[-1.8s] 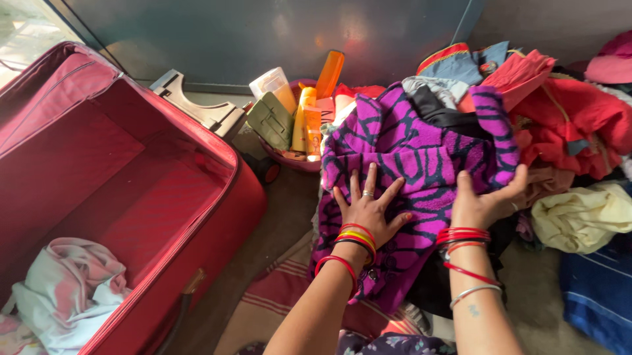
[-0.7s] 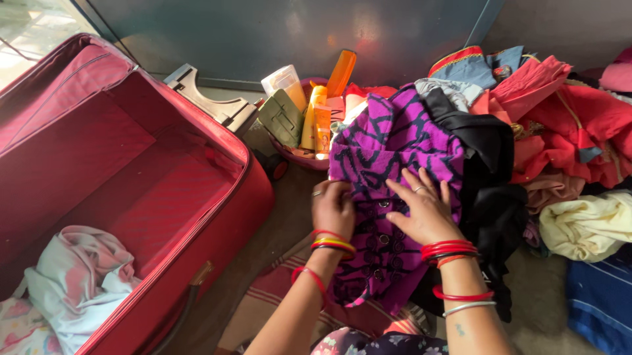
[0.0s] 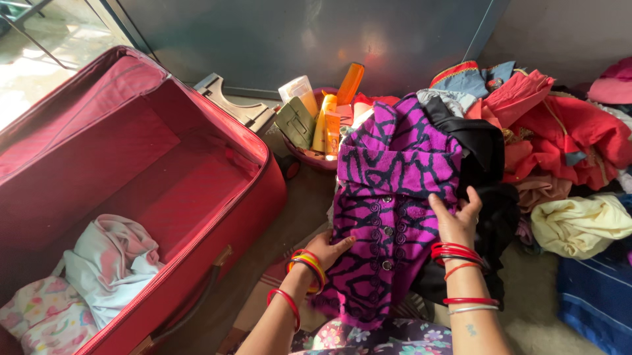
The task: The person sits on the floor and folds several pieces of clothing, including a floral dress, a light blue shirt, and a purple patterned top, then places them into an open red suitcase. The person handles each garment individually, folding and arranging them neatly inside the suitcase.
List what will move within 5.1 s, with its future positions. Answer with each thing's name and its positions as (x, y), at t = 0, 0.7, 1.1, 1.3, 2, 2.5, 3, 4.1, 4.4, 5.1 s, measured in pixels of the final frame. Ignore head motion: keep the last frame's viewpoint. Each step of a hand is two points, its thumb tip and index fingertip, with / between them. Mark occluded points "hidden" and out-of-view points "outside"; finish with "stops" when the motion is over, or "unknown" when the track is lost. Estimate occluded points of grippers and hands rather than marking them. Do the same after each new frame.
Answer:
purple patterned sweater: (393, 202) (393, 202) (391, 197) (393, 197) (428, 182) (410, 185) (425, 173) (406, 193) (407, 196) (404, 210)
left hand: (353, 237)/(340, 234) (359, 169)/(347, 172) (373, 174)/(338, 154) (373, 190)/(333, 151) (386, 155)/(394, 139) (364, 170)/(372, 167) (358, 157)/(382, 156) (346, 180)/(327, 178) (371, 226)/(363, 215) (385, 130)/(351, 120)
right hand: (434, 196)/(471, 186) (430, 179)/(449, 176) (396, 205)/(410, 170) (435, 177)/(438, 169) (373, 199)/(371, 178) (430, 168)/(406, 150) (515, 169)/(488, 129) (492, 183)/(495, 178) (475, 184)/(473, 178) (476, 170)/(509, 150)

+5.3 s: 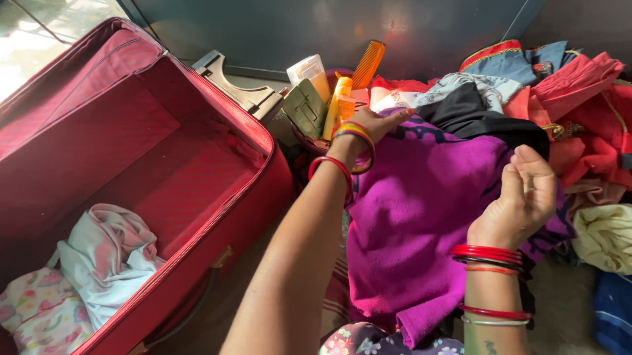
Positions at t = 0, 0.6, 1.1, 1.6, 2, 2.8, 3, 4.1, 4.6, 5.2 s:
purple patterned sweater: (420, 212) (416, 195) (399, 197) (396, 196) (397, 196) (416, 197) (416, 197) (399, 192) stops
left hand: (410, 113)/(387, 127) (390, 129)/(366, 91) (306, 160)/(323, 170) (321, 170)/(313, 173) (318, 162)/(291, 164) (375, 202)/(379, 174) (395, 211)/(401, 171) (351, 224)/(328, 203) (362, 248)/(347, 238) (343, 243)/(336, 232)
right hand: (512, 164)/(523, 152) (454, 167)/(454, 153) (417, 175)/(421, 154) (404, 180)/(402, 160) (401, 180)/(400, 160) (467, 184)/(476, 171) (481, 196)/(493, 193) (395, 197)/(417, 164) (417, 230)/(464, 214) (430, 258)/(453, 226)

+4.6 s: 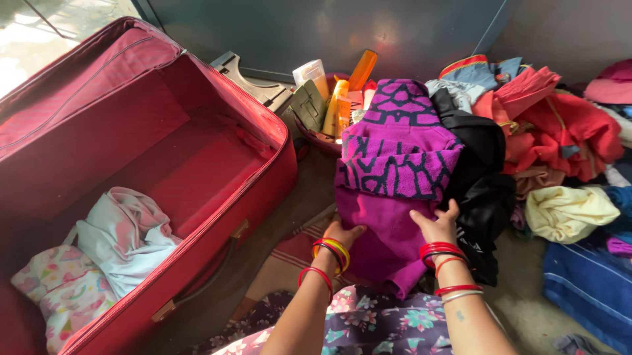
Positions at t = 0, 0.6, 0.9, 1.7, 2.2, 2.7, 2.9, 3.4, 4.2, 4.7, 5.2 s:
purple patterned sweater: (397, 179) (397, 182) (402, 169) (401, 155) (409, 157) (399, 153) (400, 153) (411, 145) (407, 152) (405, 155) (396, 151)
left hand: (365, 228)/(351, 222) (349, 224)/(342, 216) (332, 186)/(342, 170) (383, 190)/(380, 191) (386, 183)/(412, 166) (372, 178)/(363, 163) (372, 157)/(363, 146) (383, 149)/(375, 137) (371, 167)/(340, 137) (362, 165)/(343, 140) (406, 192)/(407, 169)
right hand: (414, 213)/(455, 200) (425, 235)/(445, 210) (460, 195)/(450, 188) (432, 178)/(433, 171) (454, 169)/(456, 156) (436, 132)/(454, 127) (436, 131)/(461, 116) (386, 186)/(401, 161) (429, 181)/(436, 178) (442, 184)/(476, 165) (416, 127)/(439, 100)

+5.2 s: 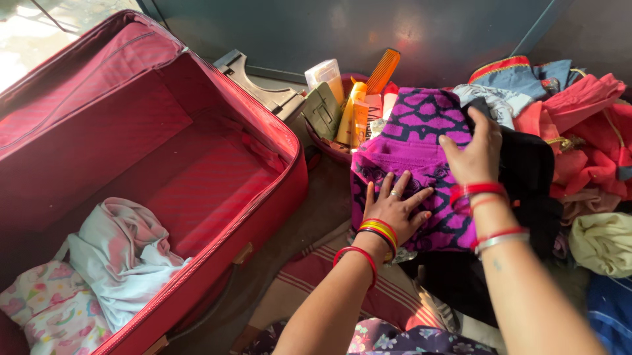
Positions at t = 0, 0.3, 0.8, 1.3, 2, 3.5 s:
purple patterned sweater: (420, 168) (418, 170) (416, 201) (418, 204) (402, 176) (48, 293)
left hand: (430, 215)/(431, 188) (428, 219)/(429, 192) (366, 170)/(368, 175) (385, 201)/(347, 196) (349, 194)/(329, 160) (25, 328)/outside
right hand: (443, 140)/(472, 111) (426, 134)/(445, 119) (436, 219)/(419, 212) (434, 207)/(506, 183) (438, 185)/(452, 161) (91, 276)/(89, 249)

